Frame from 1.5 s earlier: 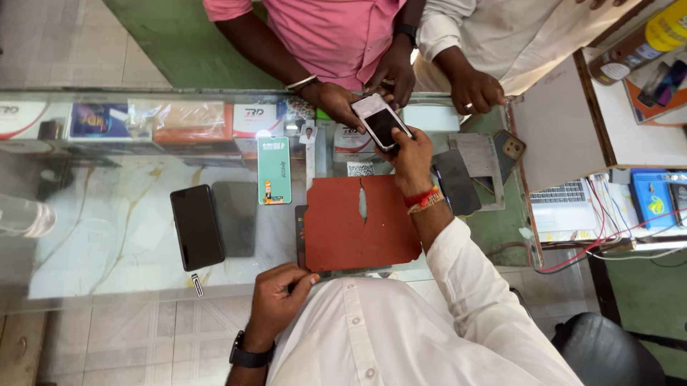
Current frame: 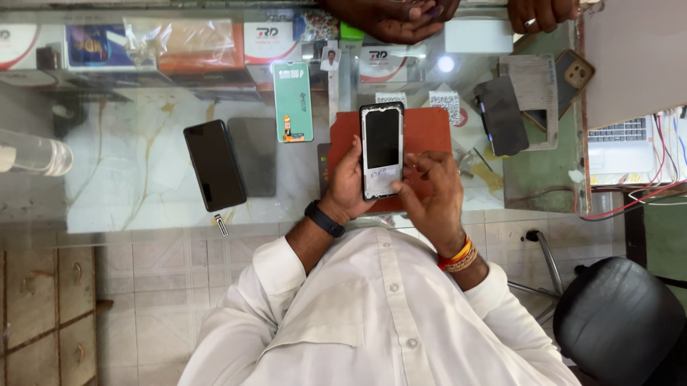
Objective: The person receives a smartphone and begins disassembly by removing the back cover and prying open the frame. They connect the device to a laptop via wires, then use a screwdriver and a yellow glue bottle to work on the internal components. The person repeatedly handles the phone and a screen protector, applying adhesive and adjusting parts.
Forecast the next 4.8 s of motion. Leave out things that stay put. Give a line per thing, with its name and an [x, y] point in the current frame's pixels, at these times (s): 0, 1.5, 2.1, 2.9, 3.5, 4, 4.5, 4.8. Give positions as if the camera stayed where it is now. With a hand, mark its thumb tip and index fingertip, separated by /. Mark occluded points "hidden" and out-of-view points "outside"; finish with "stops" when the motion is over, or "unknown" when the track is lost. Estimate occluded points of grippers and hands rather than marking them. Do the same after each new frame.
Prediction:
black smartphone with exposed frame: [382, 150] [401, 147] [403, 150] stops
left hand: [351, 136]/[396, 138] [382, 156]/[397, 137] [390, 158]/[399, 142] [392, 155]/[399, 128] [395, 156]/[399, 128] [403, 164]/[400, 127] stops
right hand: [394, 182]/[411, 156] [415, 174]/[412, 158] [412, 177]/[406, 162] [413, 183]/[419, 170] [414, 181]/[422, 171] stops

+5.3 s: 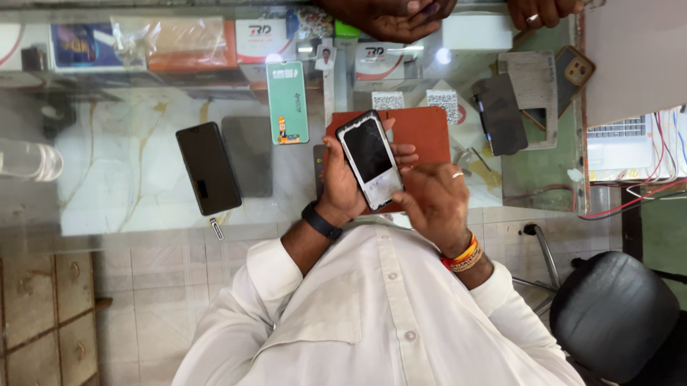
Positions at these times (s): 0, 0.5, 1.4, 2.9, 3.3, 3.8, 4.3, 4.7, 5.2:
black smartphone with exposed frame: [370, 160] [373, 161] [356, 160] [558, 195] [552, 200] [579, 186] [570, 185] stops
left hand: [318, 137]/[391, 116] [324, 134]/[399, 130] [368, 177]/[360, 138] [561, 171]/[569, 166] [572, 185]/[561, 178] [592, 164]/[593, 170] [583, 164]/[582, 167] [579, 165]/[581, 171] [578, 163]/[587, 168]
right hand: [390, 194]/[405, 171] [397, 192]/[393, 181] [406, 233]/[411, 209] [552, 174]/[550, 169] [631, 179]/[609, 173] [579, 179]/[581, 172] [587, 177]/[588, 172] [585, 176]/[584, 170] [585, 174]/[580, 171]

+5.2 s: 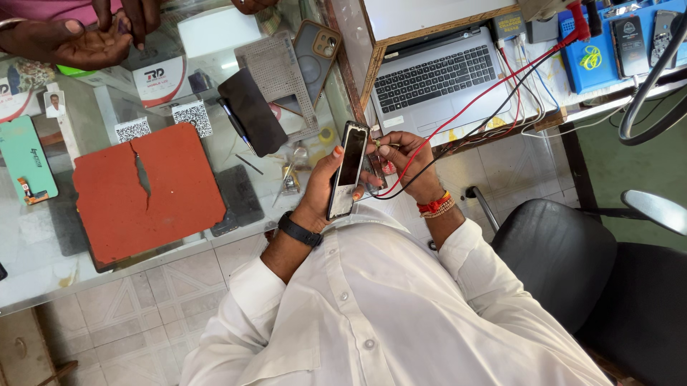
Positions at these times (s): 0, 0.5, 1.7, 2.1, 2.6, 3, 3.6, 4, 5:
black smartphone with exposed frame: [348, 170] [350, 171] [339, 162] [330, 167] [324, 169] [338, 170] [341, 173] [337, 170] [318, 163]
thin metal SIM ejector pin: [374, 147] [375, 146] hidden hidden [358, 142] [355, 146] [349, 144] [352, 145] [359, 138]
left hand: [335, 145]/[368, 143] [338, 145]/[373, 145] [323, 141]/[355, 130] [302, 144]/[344, 127] [319, 152]/[337, 137] [337, 155]/[338, 135] [337, 158]/[341, 141] [340, 159]/[325, 134] [329, 154]/[294, 127]
right hand: [380, 147]/[377, 145] [383, 145]/[380, 142] [437, 140]/[451, 131] [364, 155]/[368, 123] [363, 144]/[366, 141] [362, 147]/[368, 144] [356, 146]/[362, 141] [356, 145]/[361, 141] [364, 140]/[369, 139]

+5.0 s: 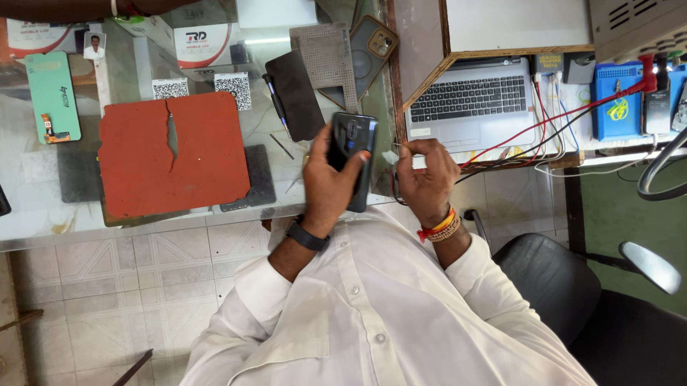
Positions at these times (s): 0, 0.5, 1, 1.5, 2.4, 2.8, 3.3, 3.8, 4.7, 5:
black smartphone with exposed frame: [351, 161] [314, 189] [161, 155] [134, 161] [150, 144] [150, 144] [151, 149] [144, 150] [110, 140] [119, 142]
small SIM tray: hidden hidden hidden hidden hidden hidden hidden [161, 174] [205, 117] [198, 120]
left hand: [365, 154]/[335, 120] [306, 170]/[329, 160] [145, 167]/[155, 149] [133, 169]/[131, 143] [156, 153]/[148, 123] [158, 153]/[148, 123] [156, 157]/[146, 131] [153, 157]/[142, 127] [96, 135]/[124, 108] [109, 138]/[130, 110]
right hand: [403, 148]/[408, 148] [341, 173]/[340, 136] [193, 178]/[205, 169] [177, 186]/[178, 186] [182, 168]/[182, 162] [179, 169]/[180, 164] [187, 171]/[187, 170] [185, 170]/[183, 170] [221, 115]/[227, 112] [157, 184]/[152, 177]

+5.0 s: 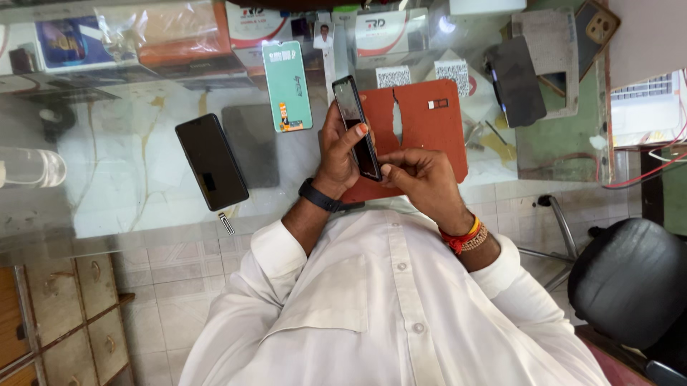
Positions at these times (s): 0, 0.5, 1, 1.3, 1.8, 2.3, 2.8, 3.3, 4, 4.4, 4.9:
black smartphone with exposed frame: [357, 129] [359, 134] [358, 139] [354, 139] [355, 144] [357, 146] [385, 164] [388, 164] [387, 145] [388, 151] [390, 158]
left hand: [365, 124]/[362, 97] [370, 135]/[359, 100] [367, 141]/[363, 106] [367, 140]/[359, 104] [360, 146]/[362, 108] [372, 155]/[354, 110] [398, 166]/[368, 146] [400, 164]/[372, 148] [374, 134]/[372, 132] [373, 143]/[378, 140] [379, 148]/[381, 147]
right hand: [389, 169]/[383, 162] [390, 178]/[386, 175] [386, 183]/[384, 180] [385, 180]/[383, 177] [380, 185]/[381, 182] [385, 181]/[385, 172] [411, 177]/[408, 163] [414, 174]/[411, 161] [415, 164]/[412, 152] [411, 169]/[411, 164] [408, 175]/[411, 167]

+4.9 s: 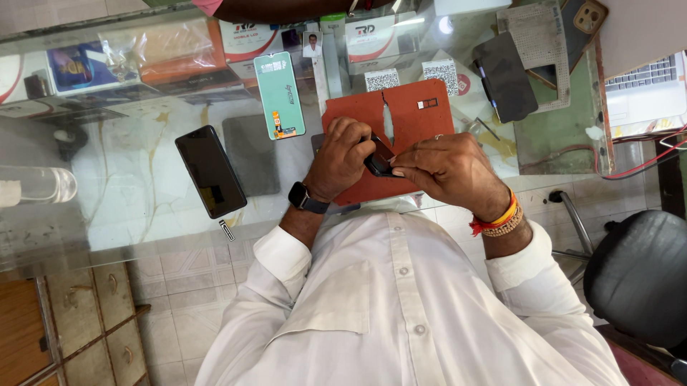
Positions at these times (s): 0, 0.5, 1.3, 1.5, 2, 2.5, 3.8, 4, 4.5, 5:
black smartphone with exposed frame: [379, 157] [379, 164] [346, 166] [308, 151] [361, 148] [371, 142] [370, 150] [370, 149] [371, 150] [370, 156]
black screen protector card: [506, 77] [506, 77] [506, 77] [506, 77] [531, 59] [546, 88] [373, 216] [374, 218] [379, 201] [372, 136]
left hand: [370, 148]/[371, 147] [371, 150]/[370, 149] [378, 199]/[358, 132] [345, 188]/[319, 120] [396, 163]/[357, 134] [399, 150]/[361, 130] [394, 152]/[360, 142] [395, 154]/[360, 141] [391, 158]/[361, 143] [399, 157]/[368, 123]
right hand: [396, 172]/[399, 164] [392, 173]/[399, 167] [430, 149]/[430, 131] [502, 115]/[524, 105] [525, 87]/[558, 81] [482, 122]/[487, 116] [390, 172]/[398, 163] [392, 172]/[398, 164] [397, 169]/[399, 154] [393, 154]/[391, 144]

